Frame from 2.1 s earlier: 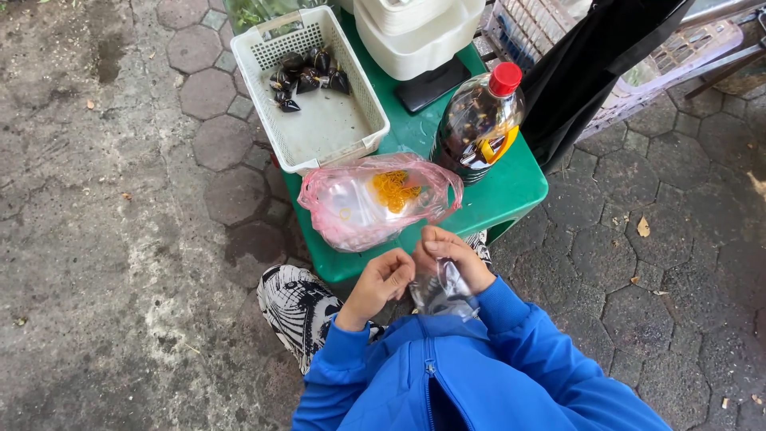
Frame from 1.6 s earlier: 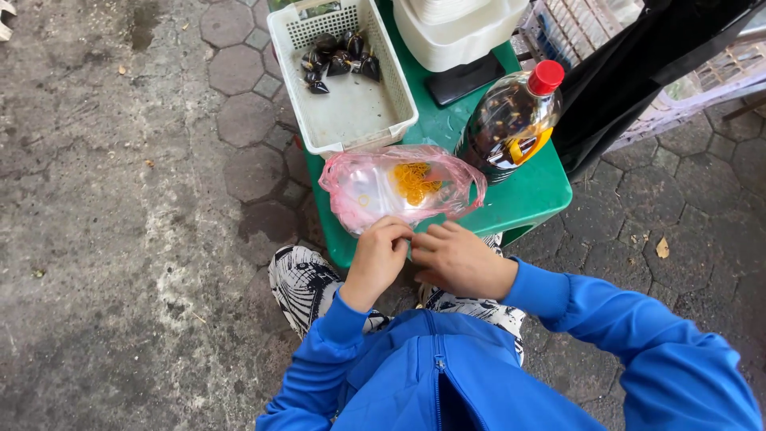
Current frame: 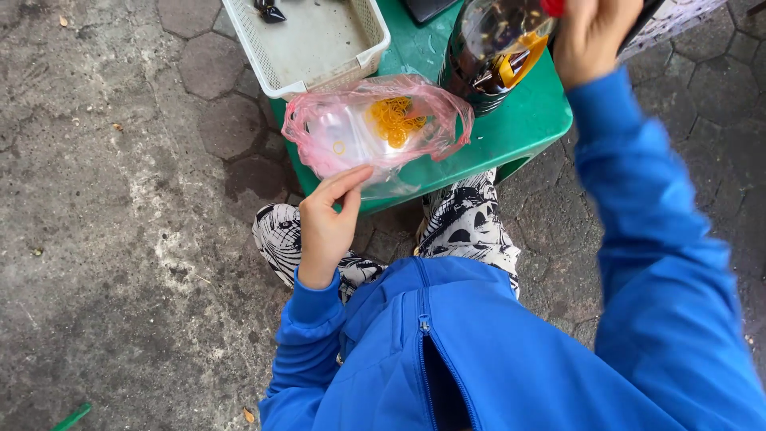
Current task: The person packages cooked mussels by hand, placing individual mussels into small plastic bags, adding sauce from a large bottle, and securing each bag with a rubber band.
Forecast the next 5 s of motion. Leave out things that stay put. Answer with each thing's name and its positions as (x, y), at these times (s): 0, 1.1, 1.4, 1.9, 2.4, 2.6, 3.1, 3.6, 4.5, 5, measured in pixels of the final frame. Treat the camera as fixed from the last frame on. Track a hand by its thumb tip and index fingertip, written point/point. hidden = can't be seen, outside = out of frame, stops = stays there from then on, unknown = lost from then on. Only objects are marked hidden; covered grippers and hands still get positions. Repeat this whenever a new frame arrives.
large sauce bottle with red cap: hidden (555, 153) (558, 159) (557, 159) (560, 160) (563, 160) (575, 157) (573, 101) (544, 78) (544, 78)
small clear plastic sauce bag: (385, 180) (412, 146) (438, 144) (447, 146) (449, 144) (451, 144) (453, 142) (456, 109) (443, 109) (413, 129)
left hand: (357, 188)/(369, 170) (404, 124)/(421, 109) (430, 123)/(438, 114) (438, 127)/(440, 123) (443, 126)/(447, 116) (444, 125)/(449, 114) (448, 119)/(455, 109) (440, 79)/(430, 85) (430, 97)/(440, 68) (411, 96)/(394, 81)

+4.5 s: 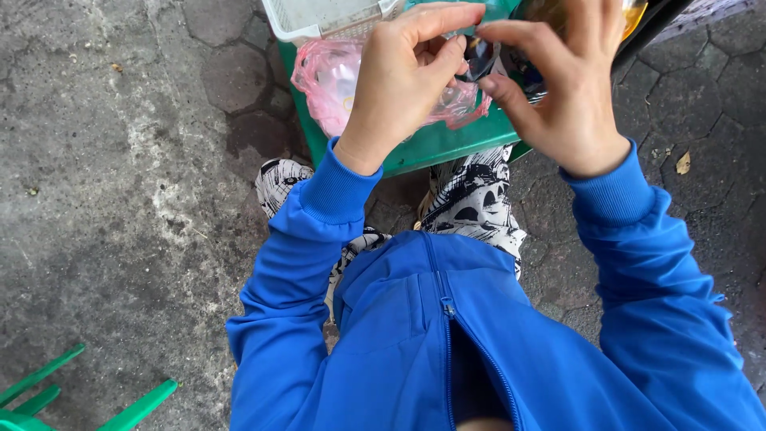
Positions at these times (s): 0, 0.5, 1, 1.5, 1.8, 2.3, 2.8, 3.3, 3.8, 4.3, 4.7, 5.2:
small clear plastic sauce bag: (476, 57) (441, 77) (391, 115) (311, 146) (365, 153) (440, 176) (424, 149) (434, 118) (487, 121) (447, 136) (459, 133) (493, 136)
yellow rubber band: hidden hidden hidden hidden hidden (439, 141) (440, 145) (441, 150) (442, 155) (478, 135) (474, 130) (441, 159)
left hand: (462, 42)/(478, 8) (445, 33)/(429, 12) (401, 106)/(387, 64) (314, 123)/(308, 113) (367, 143)/(358, 137) (439, 183)/(438, 173) (425, 134)/(419, 127) (429, 118)/(420, 111) (457, 105)/(449, 106) (429, 131)/(428, 125) (450, 145)/(448, 145) (453, 121)/(447, 116)
right hand: (499, 52)/(517, 21) (461, 41)/(471, 29) (391, 84)/(389, 81) (355, 101)/(360, 93) (380, 105)/(381, 92) (456, 131)/(455, 135) (419, 163)/(422, 159) (426, 147)/(434, 139) (431, 194)/(427, 193) (523, 140)/(517, 157) (487, 148)/(480, 160) (446, 172)/(432, 186)

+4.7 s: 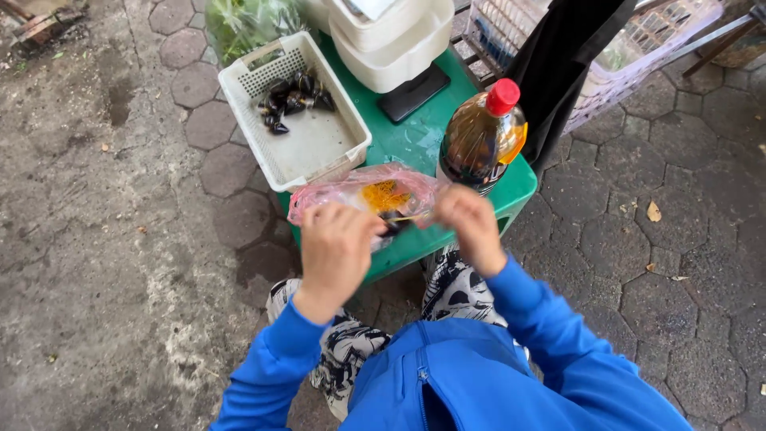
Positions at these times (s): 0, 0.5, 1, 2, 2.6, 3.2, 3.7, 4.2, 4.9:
small clear plastic sauce bag: (390, 224) (421, 218) (376, 263) (335, 233) (343, 197) hidden hidden (257, 166) (257, 166)
small clear plastic sauce bag: hidden hidden hidden hidden hidden hidden hidden (355, 198) (377, 221)
yellow rubber band: (407, 218) (384, 245) (395, 238) (365, 220) (372, 194) hidden hidden hidden hidden
left hand: (386, 234)/(385, 234) (381, 217)/(375, 215) (379, 241)/(378, 238) (347, 204)/(344, 206) (346, 190)/(354, 189) unknown
right hand: (424, 229)/(424, 238) (393, 254)/(387, 267) (411, 238)/(415, 240) (373, 250)/(371, 234) (383, 194)/(390, 190) (337, 220)/(331, 209) (339, 204)/(350, 186) (361, 186)/(365, 186) (385, 208)/(386, 203)

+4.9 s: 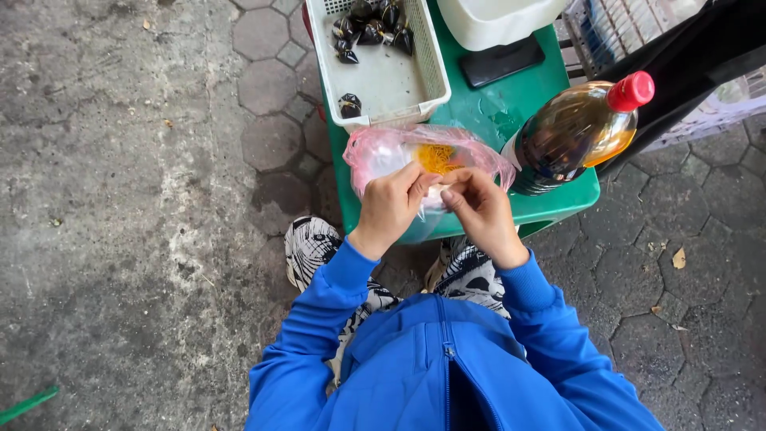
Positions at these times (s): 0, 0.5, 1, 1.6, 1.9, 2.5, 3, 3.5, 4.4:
large sauce bottle with red cap: (574, 134) (574, 134) (574, 134) (574, 134) (571, 131) (580, 187) (578, 200) (593, 200) (609, 206)
small clear plastic sauce bag: (433, 201) (449, 242) (443, 209) (438, 173) (451, 169) (476, 156) (480, 159) (484, 162) (503, 171)
left hand: (431, 176)/(419, 181) (446, 204)/(449, 194) (449, 199)/(447, 197) (420, 172)/(436, 149) (432, 162)/(447, 144) (466, 143)/(482, 129) (545, 134)/(542, 109) (497, 130)/(492, 126) (505, 147)/(511, 141)
right hand: (445, 190)/(446, 185) (466, 194)/(469, 205) (447, 230)/(455, 217) (642, 140)/(646, 132) (628, 145)/(615, 133) (618, 160)/(625, 154) (609, 178)/(622, 174) (624, 178)/(638, 166) (611, 173)/(622, 161)

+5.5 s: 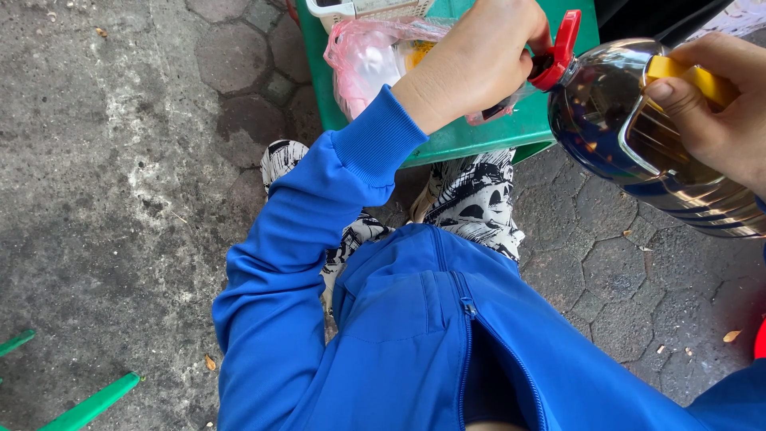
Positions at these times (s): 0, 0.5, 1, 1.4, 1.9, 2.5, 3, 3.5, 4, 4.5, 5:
large sauce bottle with red cap: (646, 132) (639, 121) (593, 62) (597, 44) stops
small clear plastic sauce bag: (503, 103) (513, 82) (507, 48) (516, 52) (517, 78) (443, 137) (415, 149) (427, 151) (433, 157) (424, 111) (420, 107)
yellow rubber band: hidden hidden hidden hidden hidden hidden hidden (448, 85) (444, 129) (437, 138) hidden
left hand: (525, 56)/(542, 44) (524, 40)/(549, 26) (509, 6)/outside (512, 18)/outside (507, 56)/(513, 33) (446, 133)/(438, 69) (414, 139)/(417, 128) (433, 140)/(429, 130) (445, 154)/(440, 142) (431, 125)/(427, 116) (425, 115)/(417, 105)
right hand: (646, 87)/(660, 69) (656, 86)/(669, 75) (691, 25)/(672, 1) (725, 7)/outside (539, 72)/(551, 62) (450, 126)/(452, 118) (444, 92)/(444, 83) (445, 93)/(449, 86) (449, 128)/(451, 121) (471, 132)/(461, 132) (418, 137)/(423, 133)

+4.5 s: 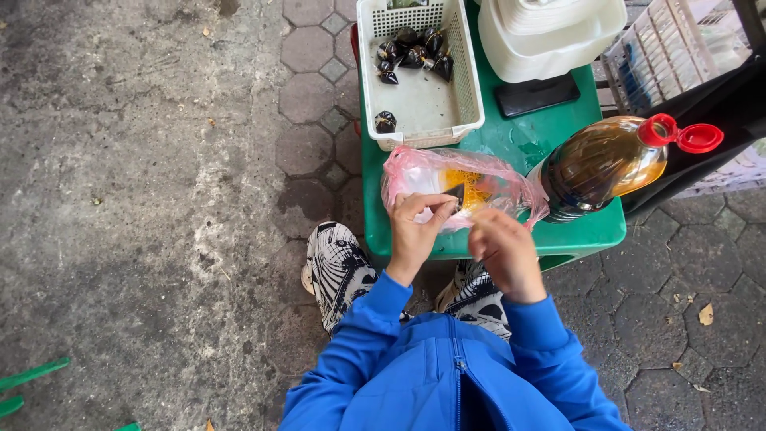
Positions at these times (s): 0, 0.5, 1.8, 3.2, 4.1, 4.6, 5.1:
small clear plastic sauce bag: (452, 198) (450, 195) (515, 230) (469, 251) (465, 201) (490, 191) (407, 135)
yellow rubber band: (462, 219) hidden (472, 252) (477, 233) (468, 197) (488, 191) hidden
left hand: (457, 208)/(455, 201) (453, 200)/(448, 193) (490, 213)/(486, 211) (463, 230)/(463, 228) (453, 173)/(445, 178) (453, 181)/(461, 183) (405, 120)/(402, 119)
right hand: (490, 217)/(481, 217) (447, 219)/(451, 216) (486, 264)/(474, 264) (499, 236)/(498, 239) (461, 225)/(472, 208) (483, 200)/(491, 195) (428, 212)/(426, 202)

